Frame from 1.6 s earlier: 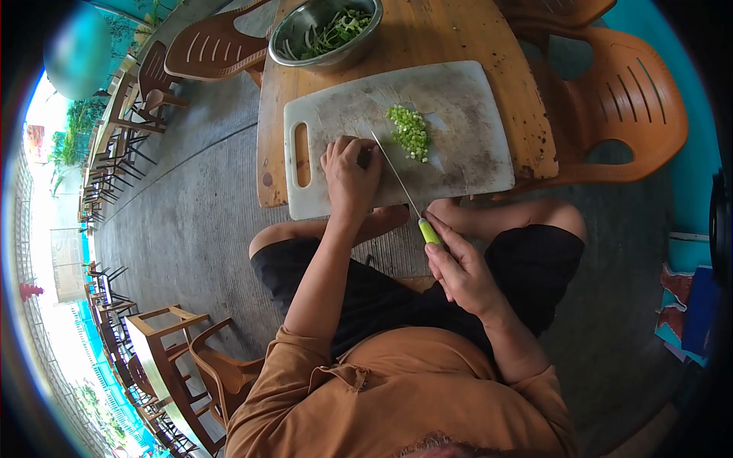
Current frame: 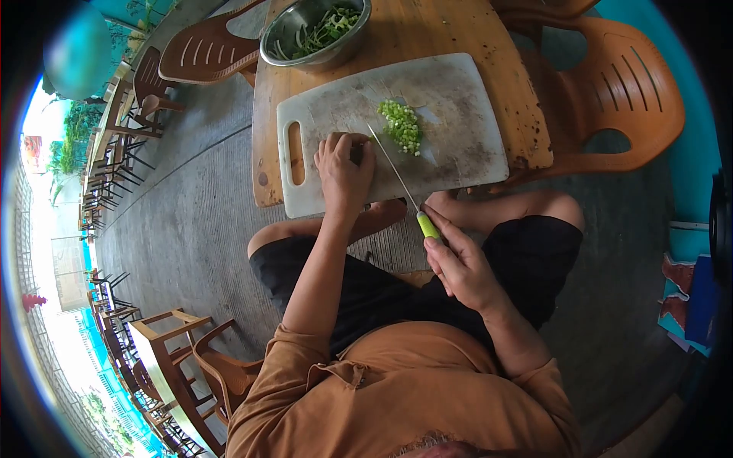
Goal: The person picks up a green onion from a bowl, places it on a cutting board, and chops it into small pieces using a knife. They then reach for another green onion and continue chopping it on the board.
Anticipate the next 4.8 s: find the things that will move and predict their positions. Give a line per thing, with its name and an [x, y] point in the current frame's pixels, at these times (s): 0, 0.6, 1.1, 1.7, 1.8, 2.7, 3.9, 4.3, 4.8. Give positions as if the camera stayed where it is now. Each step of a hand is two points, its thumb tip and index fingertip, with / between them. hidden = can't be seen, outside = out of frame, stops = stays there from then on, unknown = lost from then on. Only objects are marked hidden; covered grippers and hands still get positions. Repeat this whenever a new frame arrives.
green-handled kitchen knife: [416, 206] [410, 208] [403, 202] [409, 194] [409, 194] [431, 192] [427, 205] [435, 201] [424, 200]
left hand: [368, 143]/[363, 138] [365, 144]/[362, 137] [363, 142]/[358, 139] [365, 143]/[361, 139] [365, 144]/[361, 139] [365, 125]/[388, 114] [372, 115]/[389, 110] [359, 114]/[355, 106] [366, 144]/[357, 137]
right hand: [427, 239]/[419, 207] [421, 240]/[416, 209] [412, 236]/[414, 207] [418, 227]/[418, 198] [418, 226]/[418, 197] [437, 243]/[444, 201] [432, 247]/[439, 204] [440, 237]/[436, 204] [433, 239]/[424, 206]

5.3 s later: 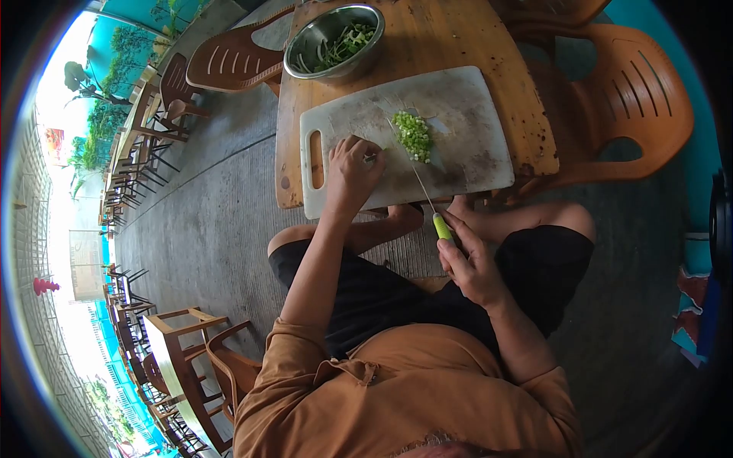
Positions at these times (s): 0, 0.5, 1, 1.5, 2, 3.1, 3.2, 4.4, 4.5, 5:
green-handled kitchen knife: [432, 206] [424, 215] [417, 217] [413, 221] [412, 218] [414, 217] [418, 214] [407, 212] [410, 217] [411, 222]
right hand: [441, 241]/[436, 212] [434, 251]/[432, 220] [427, 252]/[426, 221] [421, 258]/[419, 215] [420, 251]/[416, 210] [420, 250]/[418, 216] [423, 247]/[420, 213] [416, 241]/[412, 209] [416, 245]/[413, 214] [418, 251]/[417, 221]

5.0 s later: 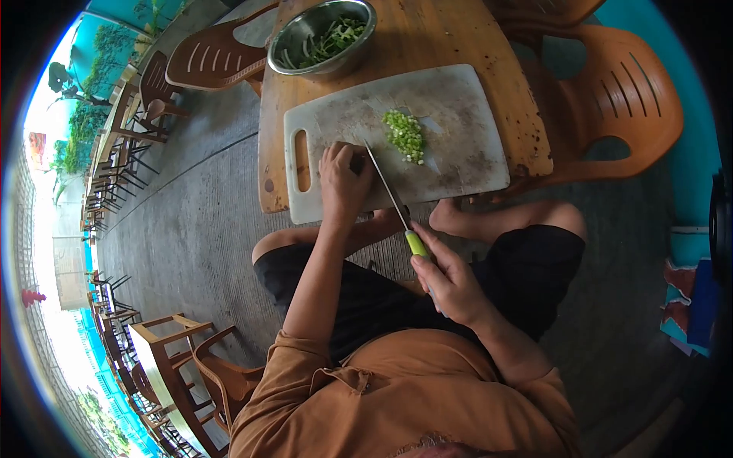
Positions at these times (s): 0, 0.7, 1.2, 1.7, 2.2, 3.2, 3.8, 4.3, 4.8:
right hand: [416, 258]/[412, 226] [426, 250]/[421, 213] [421, 260]/[416, 222] [421, 249]/[412, 218] stops

